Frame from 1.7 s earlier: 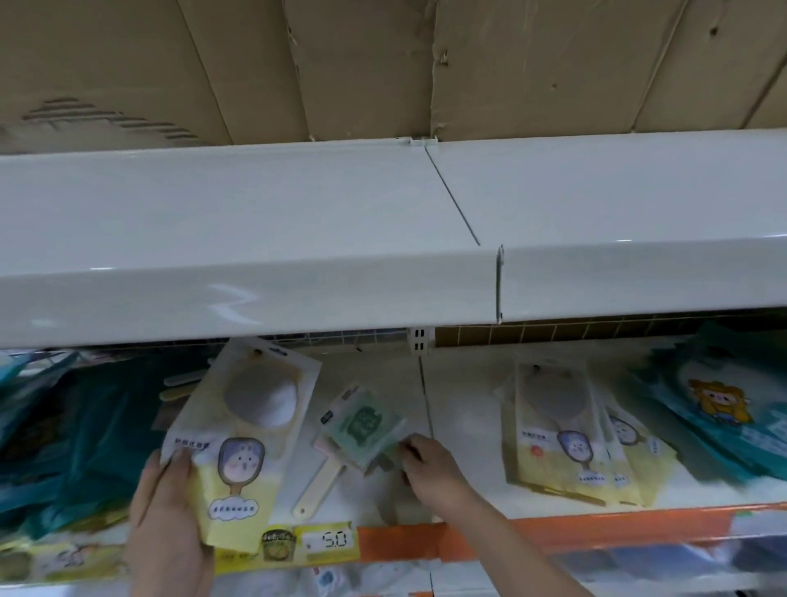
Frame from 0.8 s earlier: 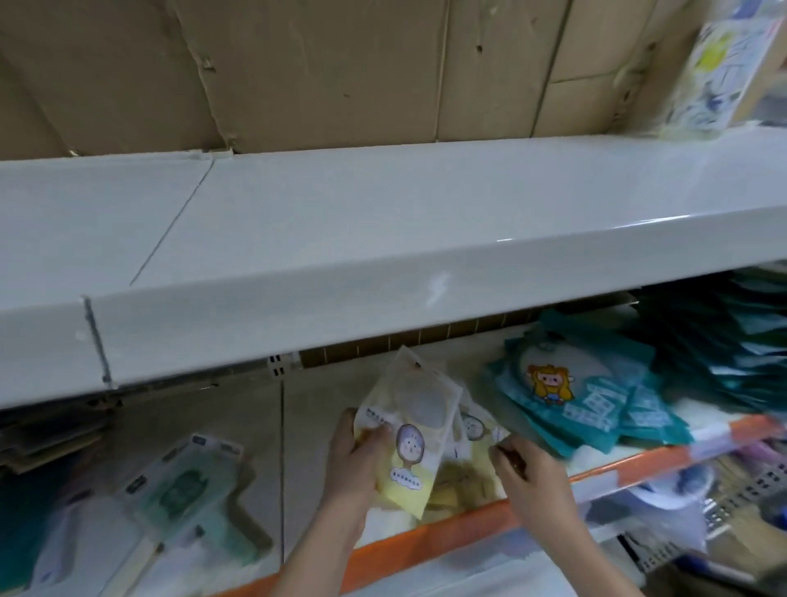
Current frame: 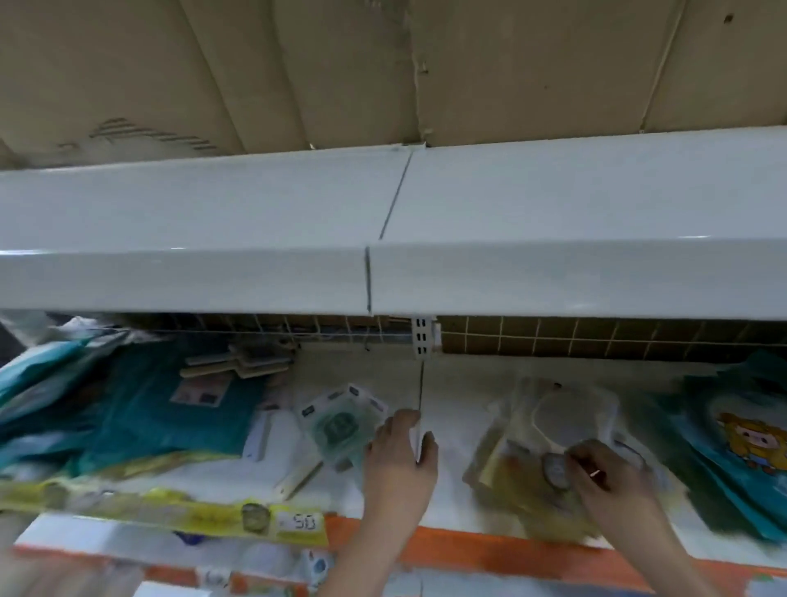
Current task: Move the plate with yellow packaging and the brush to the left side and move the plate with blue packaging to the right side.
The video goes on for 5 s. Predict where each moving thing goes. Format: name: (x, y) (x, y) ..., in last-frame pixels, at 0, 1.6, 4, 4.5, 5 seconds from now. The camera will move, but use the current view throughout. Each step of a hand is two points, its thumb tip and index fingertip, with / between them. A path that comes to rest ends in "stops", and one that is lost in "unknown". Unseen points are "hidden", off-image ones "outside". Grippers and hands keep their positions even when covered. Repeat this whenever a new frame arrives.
beige brush with bear picture: hidden (239, 369) hidden (373, 420) (373, 420)
orange-rimmed plate in blue packaging: (178, 404) (69, 398) hidden (584, 429) (729, 473)
left hand: (432, 434)/(426, 419) (80, 387)/(52, 394) unknown
right hand: (564, 467)/(566, 475) (182, 375)/(181, 383) unknown

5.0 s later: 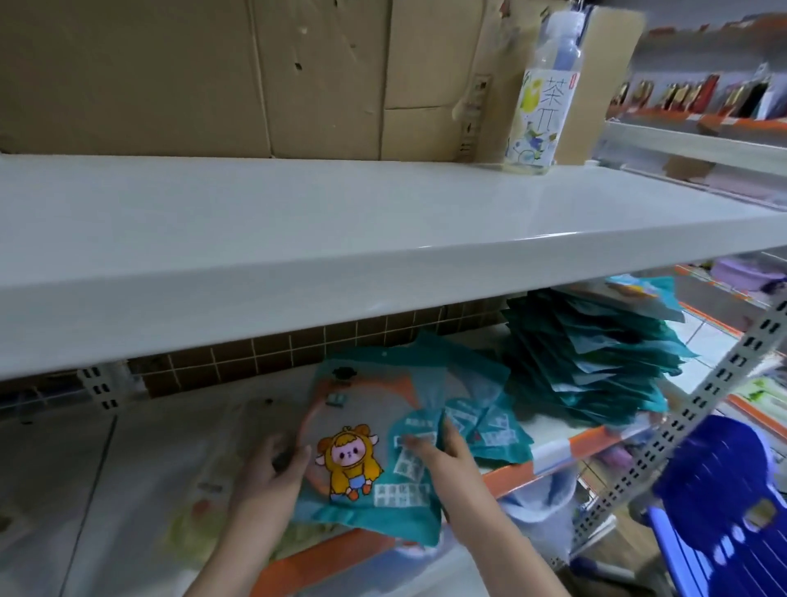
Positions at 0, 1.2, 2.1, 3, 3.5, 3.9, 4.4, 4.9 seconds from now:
orange-rimmed plate in blue packaging: (369, 443) (411, 400) stops
left hand: (308, 444)/(297, 441) outside outside unknown
right hand: (399, 440)/(410, 414) (337, 429)/(333, 420) outside unknown

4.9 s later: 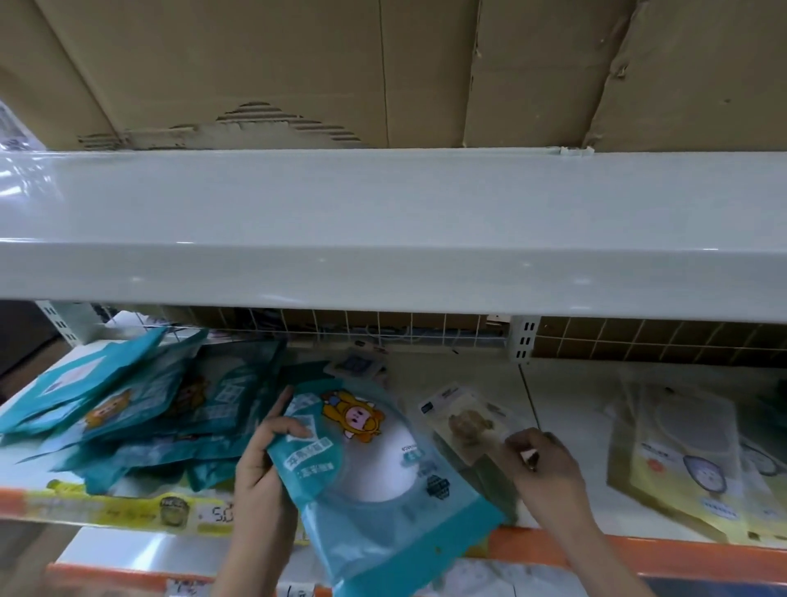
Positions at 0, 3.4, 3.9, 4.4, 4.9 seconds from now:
beige brush with bear picture: (469, 427) (454, 440) stops
lavender brush with blue picture: (357, 366) hidden hidden (483, 418) (483, 418)
white plate in blue packaging: (375, 474) hidden hidden outside outside

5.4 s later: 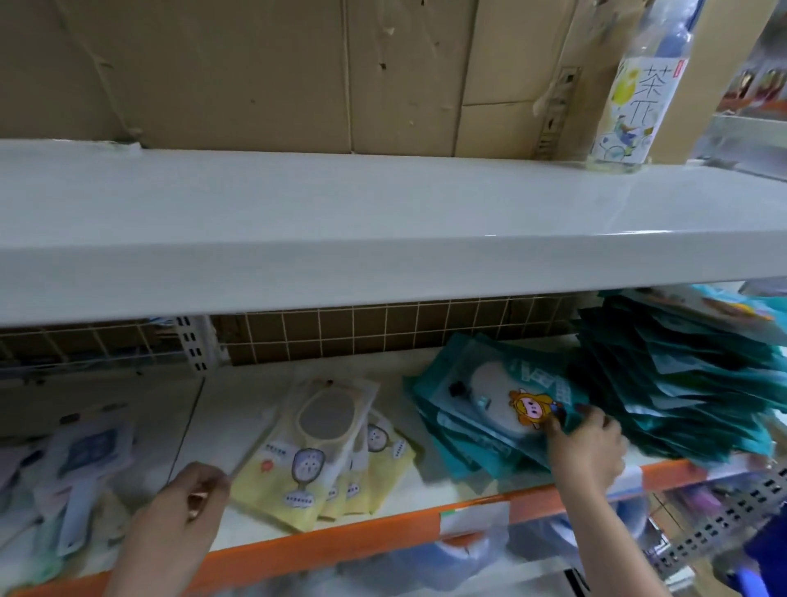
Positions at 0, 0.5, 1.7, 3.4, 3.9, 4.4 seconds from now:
lavender brush with pink-backed card: outside outside outside outside outside (106, 438)
white plate in blue packaging: (502, 394) (486, 392) stops
left hand: (226, 485)/(232, 487) outside outside unknown
right hand: (555, 420)/(583, 416) (331, 445)/(331, 435) outside outside outside (80, 480)/(93, 490)

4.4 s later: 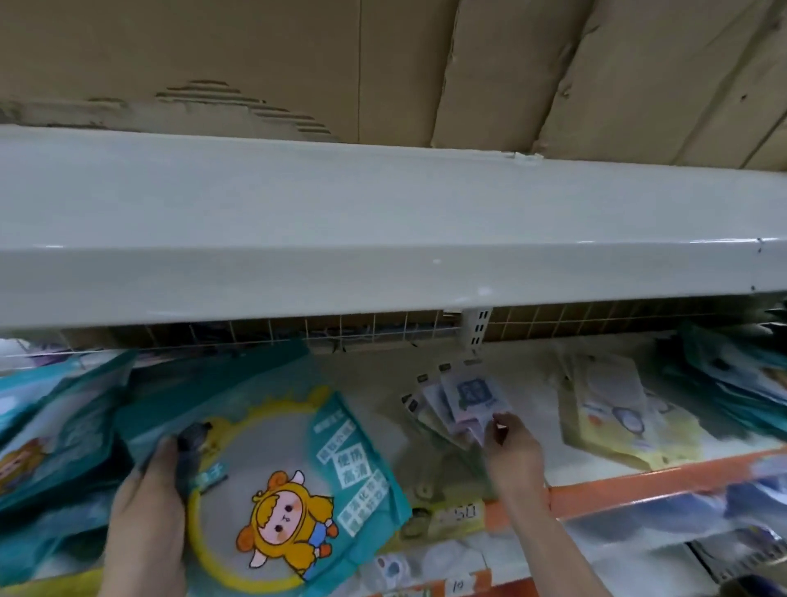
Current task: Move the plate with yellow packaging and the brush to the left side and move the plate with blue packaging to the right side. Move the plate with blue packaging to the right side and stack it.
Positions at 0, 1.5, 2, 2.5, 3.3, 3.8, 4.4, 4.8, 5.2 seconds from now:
yellow-rimmed plate in blue packaging: (268, 486) (665, 393) (765, 356) (757, 358) hidden hidden hidden hidden hidden
left hand: (166, 418)/(185, 429) (556, 403)/(575, 393) unknown
right hand: (495, 422)/(491, 432) (744, 416)/(736, 414) outside outside (509, 446)/(515, 455) (327, 501)/(325, 511) (225, 427)/(226, 436) (123, 407)/(140, 415) (56, 443)/(97, 418)

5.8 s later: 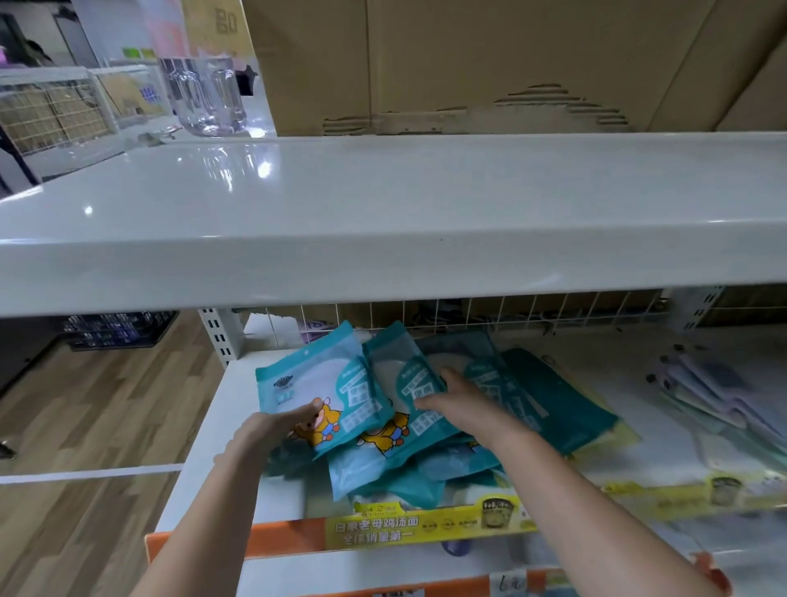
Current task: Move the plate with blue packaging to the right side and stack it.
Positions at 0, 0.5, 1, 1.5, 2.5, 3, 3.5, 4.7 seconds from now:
white plate in blue cartoon packaging: (320, 396) (334, 395) (477, 406) outside outside outside outside outside
white plate in blue cartoon packaging: (396, 409) (444, 386) (615, 399) outside outside outside outside hidden
left hand: (323, 408)/(300, 429) (308, 394)/(311, 397) (445, 388)/(428, 381) (725, 433)/(709, 427) outside unknown
right hand: (415, 400)/(420, 381) (477, 386)/(476, 373) (672, 417)/(672, 398) outside outside outside outside outside

